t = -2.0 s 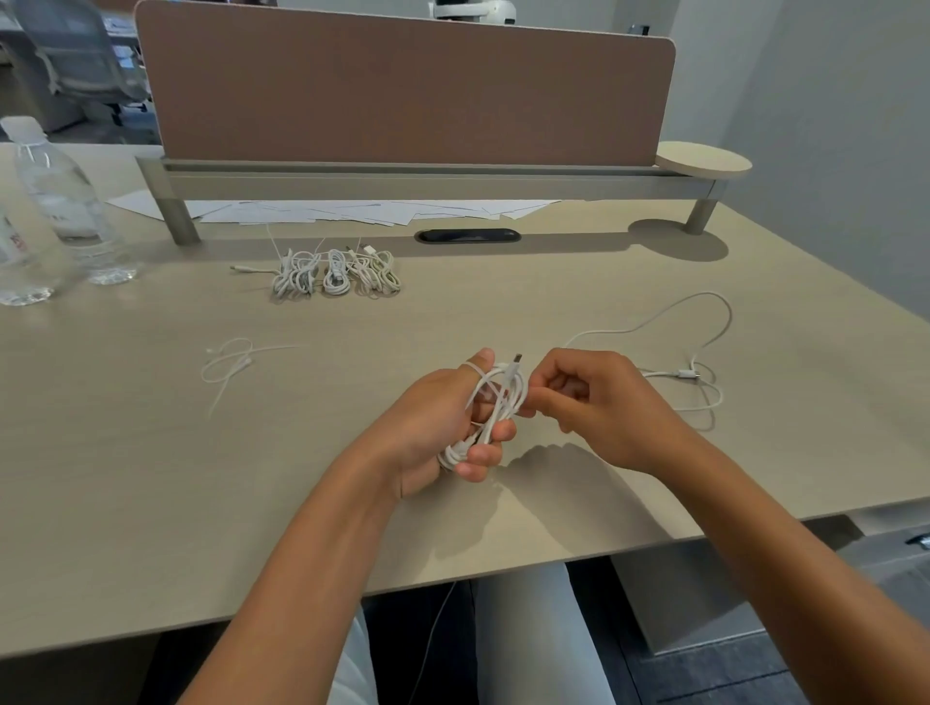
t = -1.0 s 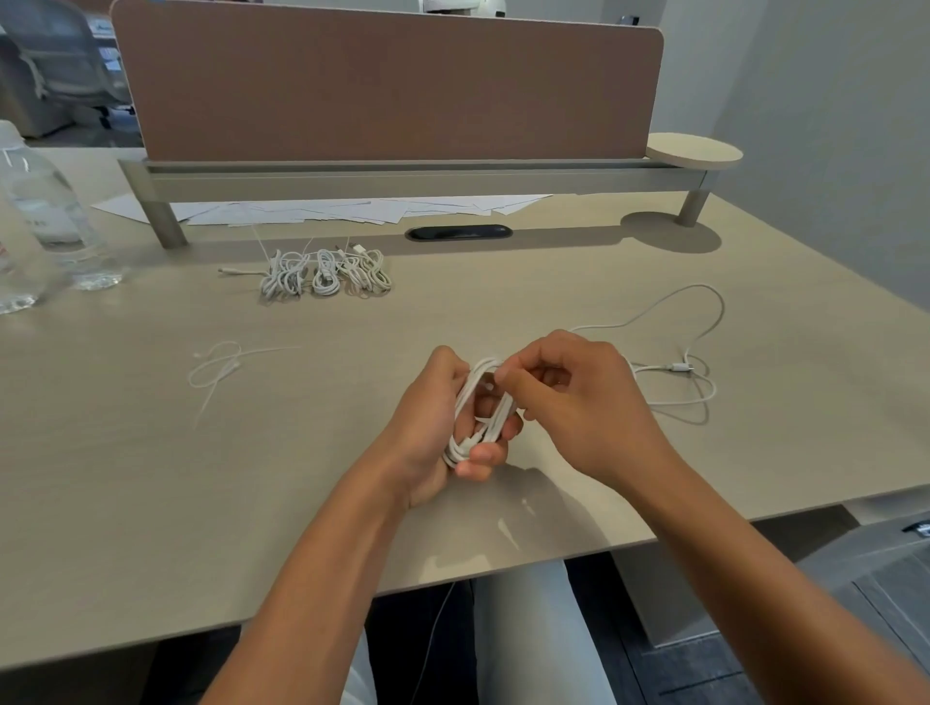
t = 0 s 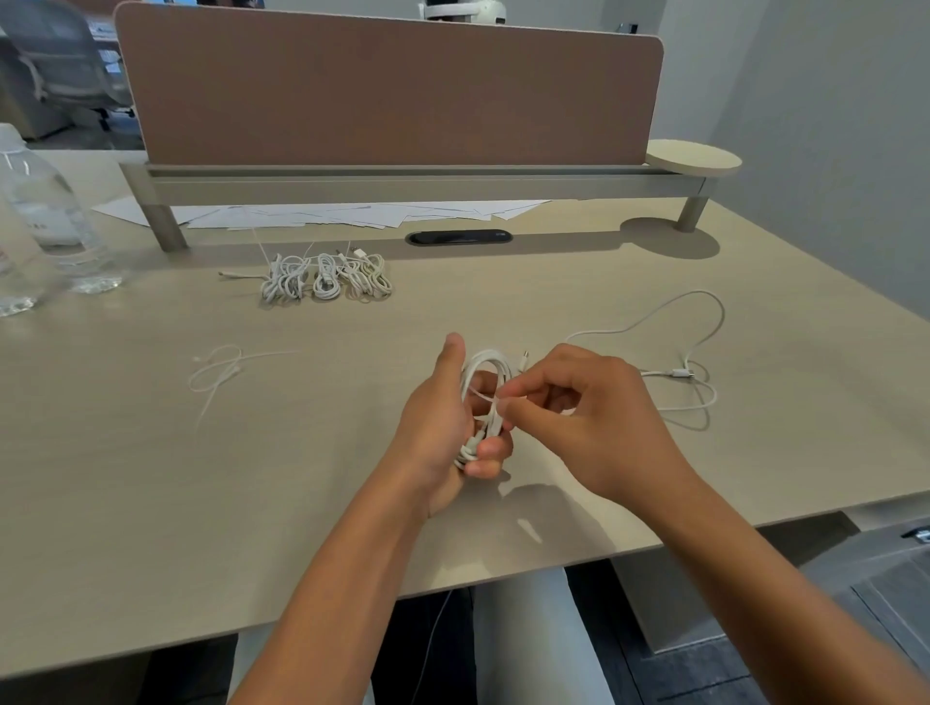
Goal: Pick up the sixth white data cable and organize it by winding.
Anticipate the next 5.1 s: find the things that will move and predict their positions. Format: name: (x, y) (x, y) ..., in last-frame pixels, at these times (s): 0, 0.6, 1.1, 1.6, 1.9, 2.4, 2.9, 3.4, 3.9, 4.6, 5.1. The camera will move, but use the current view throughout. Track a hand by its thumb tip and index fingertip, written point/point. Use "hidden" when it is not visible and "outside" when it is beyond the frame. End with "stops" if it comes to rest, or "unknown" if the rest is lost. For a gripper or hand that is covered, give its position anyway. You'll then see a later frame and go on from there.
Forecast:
coiled white data cable: (485, 407) (491, 408) (499, 408) (498, 405) (503, 410) (499, 397) (501, 404) (500, 416) (501, 420) (520, 431) (490, 411)
thin white zip tie: (488, 398) (511, 389) (533, 379) (529, 386) (531, 386) (520, 376) (511, 368) (498, 374) (484, 377) (503, 390) (503, 391)
left hand: (457, 333)/(499, 401) (497, 343)/(537, 391) (507, 387)/(536, 403) (507, 384)/(530, 395) (514, 402)/(547, 401) (500, 393)/(534, 400) (495, 380)/(517, 411) (506, 383)/(519, 413) (501, 388)/(521, 402) (514, 408)/(533, 435) (497, 402)/(515, 401)
right hand: (509, 401)/(502, 403) (558, 364)/(588, 432) (554, 368)/(576, 422) (551, 392)/(553, 401) (542, 393)/(545, 417) (540, 371)/(551, 392) (561, 332)/(541, 340) (504, 358)/(493, 364) (494, 364)/(487, 366) (503, 369)/(497, 380) (519, 395)/(518, 404)

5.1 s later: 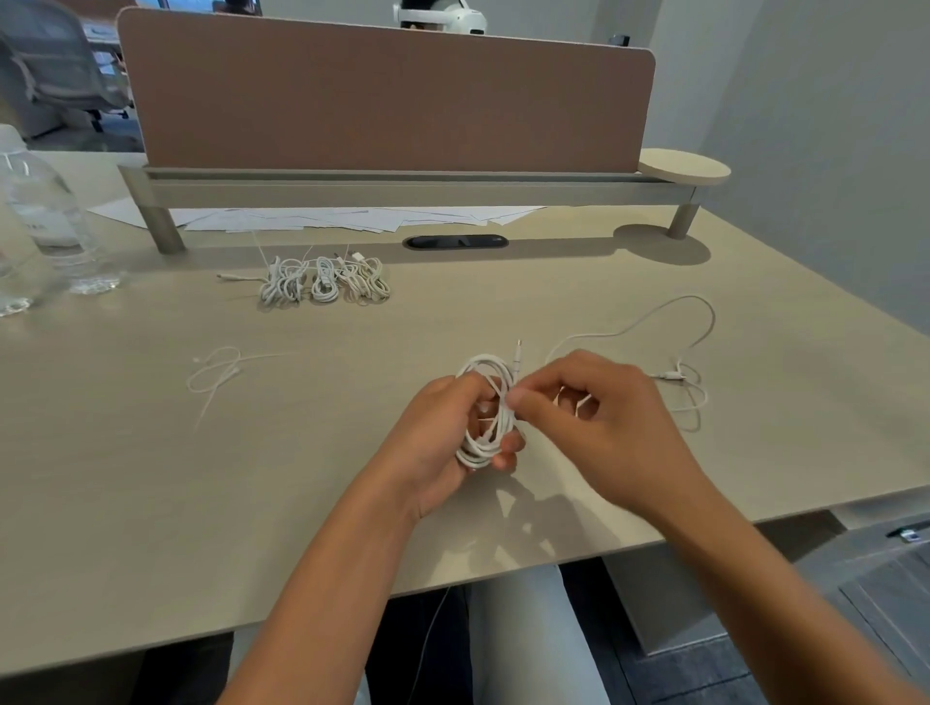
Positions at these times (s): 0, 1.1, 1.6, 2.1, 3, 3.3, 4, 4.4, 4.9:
coiled white data cable: (488, 411) (507, 435) (521, 470) (501, 460) (506, 463) (505, 457) (507, 447) (509, 456) (512, 465)
thin white zip tie: (501, 391) (519, 410) hidden hidden (517, 444) (513, 434) stops
left hand: (495, 403)/(513, 402) (507, 441)/(553, 458) (524, 471)/(548, 495) (519, 434)/(528, 466) (520, 447)/(552, 453) (521, 442)/(547, 439) (519, 436)/(549, 425) (515, 444)/(545, 450) (497, 443)/(507, 427)
right hand: (517, 395)/(517, 404) (527, 404)/(512, 406) (509, 412)/(508, 422) (517, 390)/(510, 397) (529, 442)/(526, 431) (520, 438)/(521, 433) (510, 434)/(517, 436) (518, 435)/(521, 439) (519, 437)/(529, 451)

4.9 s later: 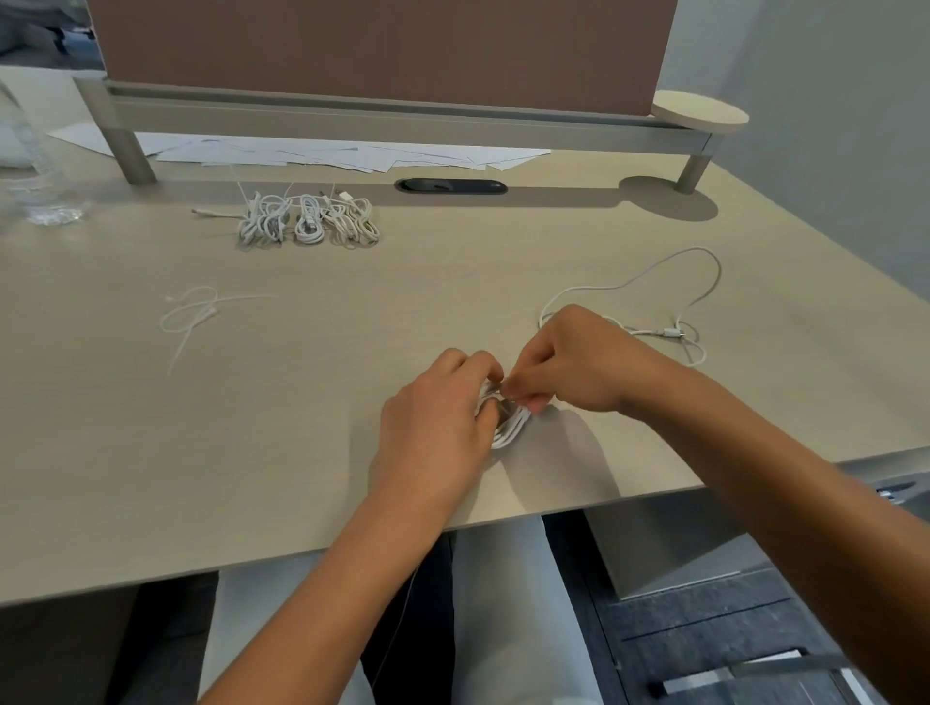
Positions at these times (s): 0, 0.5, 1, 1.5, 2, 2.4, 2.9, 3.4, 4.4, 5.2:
left hand: (488, 393)/(499, 377) (489, 390)/(487, 394) (491, 388)/(487, 394) (486, 391)/(483, 398) (495, 393)/(494, 393) (491, 402)/(490, 405) (496, 395)/(501, 400) (494, 397)/(501, 403) (490, 390)/(499, 393) (494, 390)/(501, 392)
right hand: (511, 387)/(521, 402) (506, 389)/(515, 392) (513, 378)/(520, 383) (513, 377)/(512, 387) (520, 372)/(517, 383) (532, 371)/(527, 382) (522, 381)/(518, 384) (520, 381)/(516, 385) (515, 374)/(511, 381) (527, 386)/(515, 388)

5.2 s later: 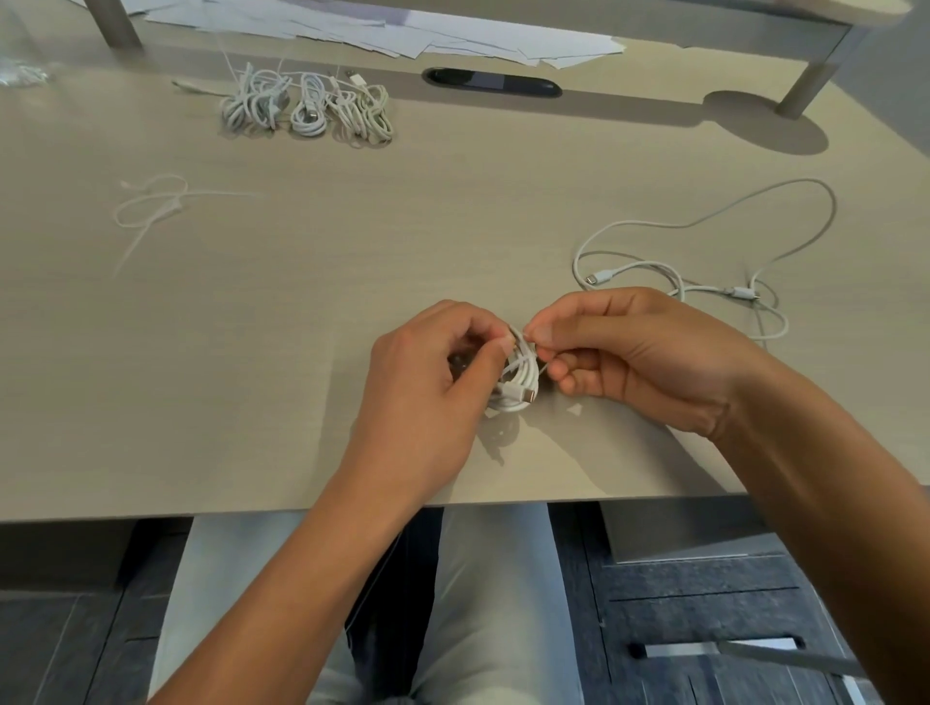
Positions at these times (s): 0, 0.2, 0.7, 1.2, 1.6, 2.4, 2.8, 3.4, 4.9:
left hand: (501, 341)/(510, 345) (501, 345)/(513, 347) (502, 346)/(514, 348) (501, 348)/(512, 349) (501, 353)/(512, 357) stops
right hand: (544, 341)/(528, 342) (536, 350)/(524, 348) (534, 354)/(526, 350) (537, 353)/(527, 349) (539, 356)/(529, 353) (544, 358)/(536, 355) (546, 358)/(535, 355) (545, 359)/(535, 360) (546, 361)/(537, 364)

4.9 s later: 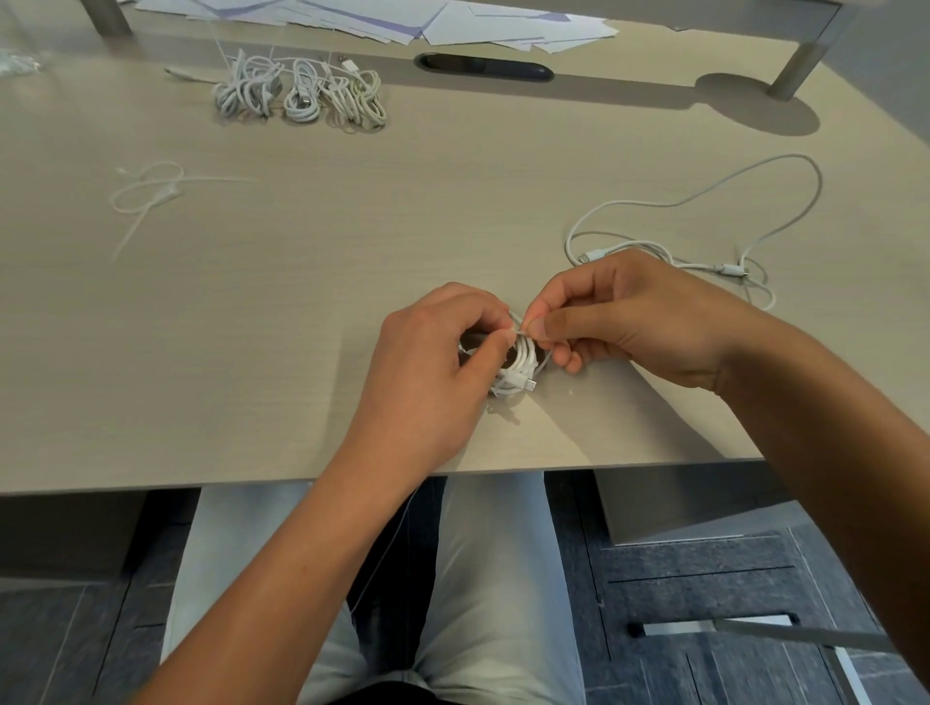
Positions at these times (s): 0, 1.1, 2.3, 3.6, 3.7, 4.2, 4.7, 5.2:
thin white zip tie: (520, 330) (521, 331) (522, 331) (523, 330) (523, 331) (521, 337) (521, 356) (521, 361)
left hand: (497, 335)/(508, 335) (500, 337)/(511, 338) (500, 339)/(511, 342) (505, 339)/(510, 345) stops
right hand: (538, 336)/(530, 339) (538, 338)/(530, 339) (542, 333)/(538, 331) (541, 332)/(534, 326) (540, 334)/(536, 323) (537, 331)/(533, 324) (531, 368)/(533, 364) (550, 381)/(526, 356)

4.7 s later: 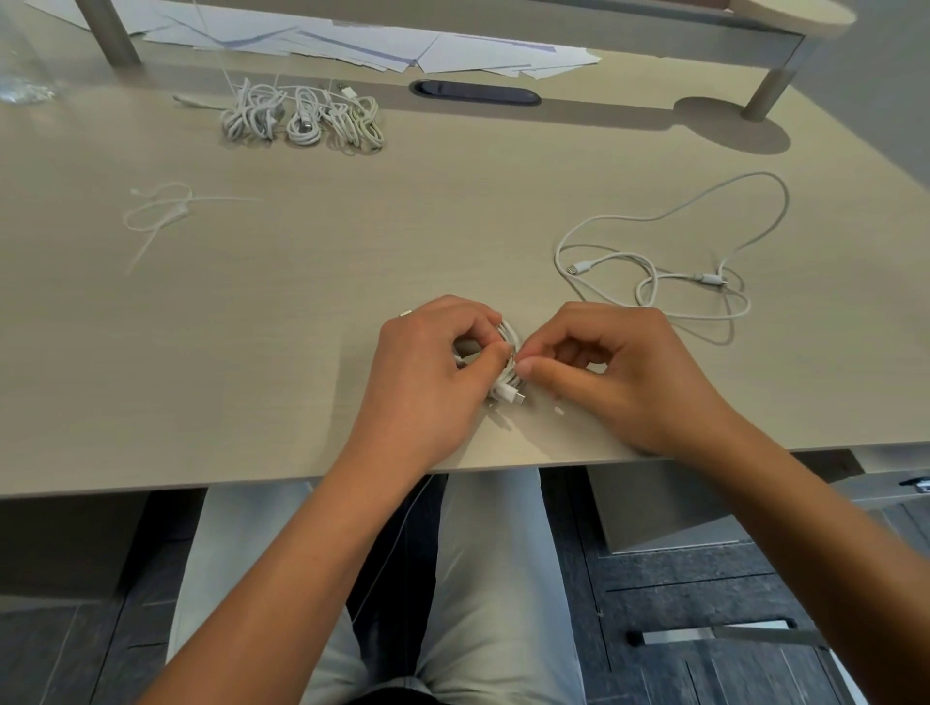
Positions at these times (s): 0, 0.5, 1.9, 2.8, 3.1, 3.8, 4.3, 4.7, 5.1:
coiled white data cable: (503, 368) (504, 366) (499, 363) (494, 345) (505, 345) (510, 341) (508, 348) (507, 347) (500, 348)
thin white zip tie: (514, 359) (514, 364) (503, 342) (503, 324) (516, 329) (526, 348) (529, 362) (532, 339) (517, 347)
left hand: (497, 350)/(498, 360) (488, 349)/(500, 355) (484, 345)/(495, 348) (468, 309)/(476, 325) (493, 315)/(503, 331) (495, 316)/(513, 335) (499, 325)/(517, 340) (490, 323)/(499, 341) (478, 321)/(471, 342)
right hand: (524, 370)/(526, 367) (542, 383)/(519, 359) (515, 340)/(514, 340) (527, 325)/(528, 327) (533, 325)/(531, 323) (535, 361)/(535, 330) (535, 367)/(559, 366) (545, 333)/(551, 352) (521, 351)/(525, 354)

